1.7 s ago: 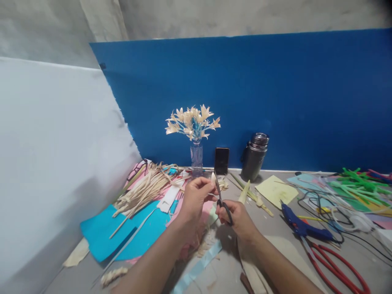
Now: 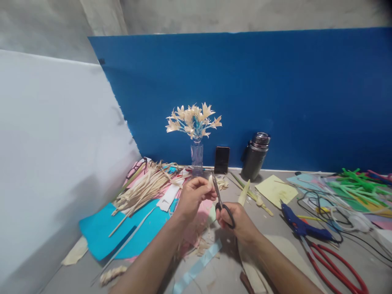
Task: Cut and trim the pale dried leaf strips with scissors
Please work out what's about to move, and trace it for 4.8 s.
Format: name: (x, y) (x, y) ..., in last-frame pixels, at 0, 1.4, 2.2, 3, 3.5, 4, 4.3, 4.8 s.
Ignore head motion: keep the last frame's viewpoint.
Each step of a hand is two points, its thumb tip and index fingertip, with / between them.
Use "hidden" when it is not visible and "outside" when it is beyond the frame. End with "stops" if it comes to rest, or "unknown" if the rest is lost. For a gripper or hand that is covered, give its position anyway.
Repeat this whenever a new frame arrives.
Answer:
black-handled scissors: (220, 203) (244, 188) (234, 195) (222, 200) (223, 205) (222, 204) (221, 207) (213, 222)
small pale leaf petal: (211, 181) (224, 202) hidden hidden hidden hidden hidden hidden
left hand: (213, 185)/(211, 189) (225, 206)/(221, 209) (205, 206)/(205, 211) (186, 230)/(184, 229) (200, 217)/(204, 219) (204, 217)/(201, 220) (208, 222)/(206, 228) (203, 226)/(203, 234)
right hand: (217, 212)/(220, 222) (231, 194)/(232, 194) (227, 196)/(230, 201) (223, 211)/(229, 212) (212, 215)/(214, 212) (213, 217)/(216, 211) (212, 222)/(214, 216) (211, 231)/(211, 230)

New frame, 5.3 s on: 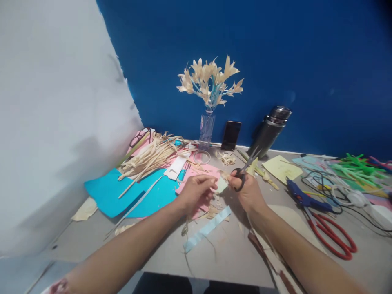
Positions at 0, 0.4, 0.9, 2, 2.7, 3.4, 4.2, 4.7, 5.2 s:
black-handled scissors: (244, 170) (227, 180) (236, 175) (220, 187) (225, 182) (238, 181) (237, 181) (218, 192) (219, 194)
pale dried leaf strip: (223, 177) (212, 189) (224, 189) (210, 177) (211, 178) (225, 193) (221, 192) (209, 178) (207, 180)
left hand: (216, 179)/(215, 181) (215, 186)/(211, 188) (227, 190)/(219, 196) (211, 174)/(207, 179) (214, 179)/(211, 180) (228, 192)/(219, 195) (223, 191)/(216, 194) (209, 177)/(199, 177) (208, 179)/(199, 176)
right hand: (228, 177)/(232, 176) (215, 191)/(220, 188) (227, 180)/(231, 186) (215, 197)/(226, 206) (216, 191)/(220, 195) (228, 194)/(225, 190) (226, 194)/(226, 190) (216, 203)/(216, 211) (217, 207)/(220, 215)

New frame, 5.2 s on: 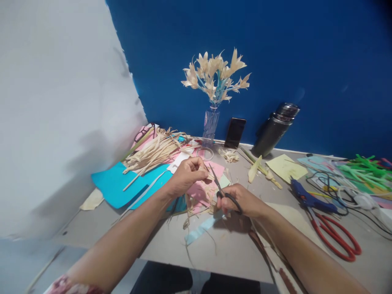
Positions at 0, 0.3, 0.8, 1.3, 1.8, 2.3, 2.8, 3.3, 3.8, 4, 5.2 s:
black-handled scissors: (220, 190) (222, 187) (236, 176) (218, 186) (218, 186) (218, 186) (220, 185) (237, 177) (241, 176) (265, 166) (237, 175)
pale dried leaf strip: (209, 176) (211, 171) (222, 187) (212, 172) (211, 172) (212, 173) (212, 172) (222, 191) (224, 194) (204, 169) (220, 192)
left hand: (211, 175)/(201, 172) (211, 172)/(202, 171) (226, 189)/(217, 188) (218, 173)/(208, 176) (217, 173)/(208, 177) (218, 174)/(209, 177) (218, 175)/(209, 178) (228, 186)/(219, 189) (229, 191)/(221, 193) (215, 175)/(208, 179) (223, 186)/(216, 188)
right hand: (218, 202)/(221, 211) (217, 197)/(225, 207) (224, 183)/(227, 186) (213, 191)/(214, 204) (211, 193)/(219, 206) (213, 193)/(217, 206) (216, 190)/(224, 206) (223, 188)/(225, 184) (231, 194)/(231, 189) (238, 179)/(241, 177) (225, 188)/(227, 184)

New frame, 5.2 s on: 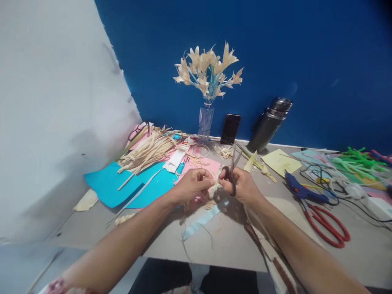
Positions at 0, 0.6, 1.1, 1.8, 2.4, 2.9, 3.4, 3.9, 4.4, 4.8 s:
black-handled scissors: (231, 171) (232, 170) (232, 170) (233, 170) (232, 172) (233, 170) (228, 169) (218, 178) (215, 170) (216, 177)
pale dried leaf strip: (214, 188) (213, 182) (213, 180) (213, 178) (214, 181) (215, 181) (213, 179) (208, 172) (202, 170) (209, 178)
left hand: (217, 182)/(211, 184) (220, 183)/(213, 185) (220, 184)/(215, 186) (218, 183)/(214, 184) (212, 185)/(211, 186) (211, 173)/(210, 176) (218, 179)/(211, 185) (215, 175)/(209, 181) (210, 169)/(204, 174) (216, 174)/(207, 179)
right hand: (219, 184)/(221, 179) (215, 184)/(219, 179) (216, 184)/(220, 178) (215, 182)/(220, 178) (217, 189)/(221, 181) (218, 180)/(221, 177) (215, 184)/(219, 179) (211, 194)/(215, 193) (217, 180)/(215, 182) (218, 184)/(213, 186)

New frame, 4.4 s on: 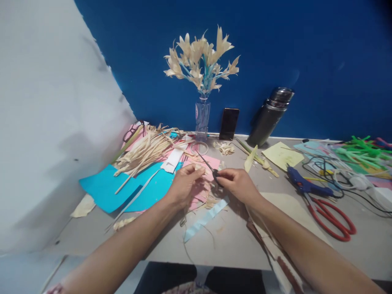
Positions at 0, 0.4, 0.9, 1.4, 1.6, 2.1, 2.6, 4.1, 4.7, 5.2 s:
black-handled scissors: (213, 171) (213, 179) stops
pale dried leaf strip: (200, 170) (208, 177) (215, 187) (211, 178) (210, 177) (214, 181) (214, 184) (214, 181) stops
left hand: (208, 168)/(202, 174) (214, 173)/(205, 179) (219, 186)/(217, 193) (214, 177)/(212, 182) (214, 180)/(214, 180) (212, 189)/(209, 195) (212, 184)/(212, 194) (214, 186)/(213, 196) (212, 183)/(210, 195) (196, 176)/(196, 183)
right hand: (216, 179)/(214, 181) (218, 182)/(212, 185) (221, 191)/(224, 201) (217, 184)/(212, 177) (218, 180)/(215, 181) (216, 189)/(218, 192) (220, 182)/(213, 178) (217, 186)/(215, 189) (216, 183)/(214, 187) (222, 182)/(227, 195)

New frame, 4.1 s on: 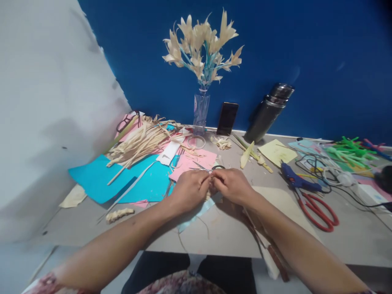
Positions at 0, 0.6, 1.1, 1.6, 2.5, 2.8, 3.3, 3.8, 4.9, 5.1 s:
left hand: (211, 178)/(210, 188) (209, 176)/(206, 187) (193, 169)/(193, 176) (201, 176)/(199, 183) (208, 178)/(208, 183) (200, 173)/(202, 177) (195, 160)/(197, 166) (213, 169)/(208, 172) (213, 168)/(207, 172) (210, 168)/(204, 167)
right hand: (214, 179)/(211, 182) (213, 176)/(211, 179) (219, 175)/(224, 187) (216, 179)/(223, 191) (218, 177)/(225, 188) (218, 177)/(224, 189) (219, 171)/(216, 178) (221, 166)/(214, 160) (220, 174)/(222, 180) (226, 181)/(229, 188)

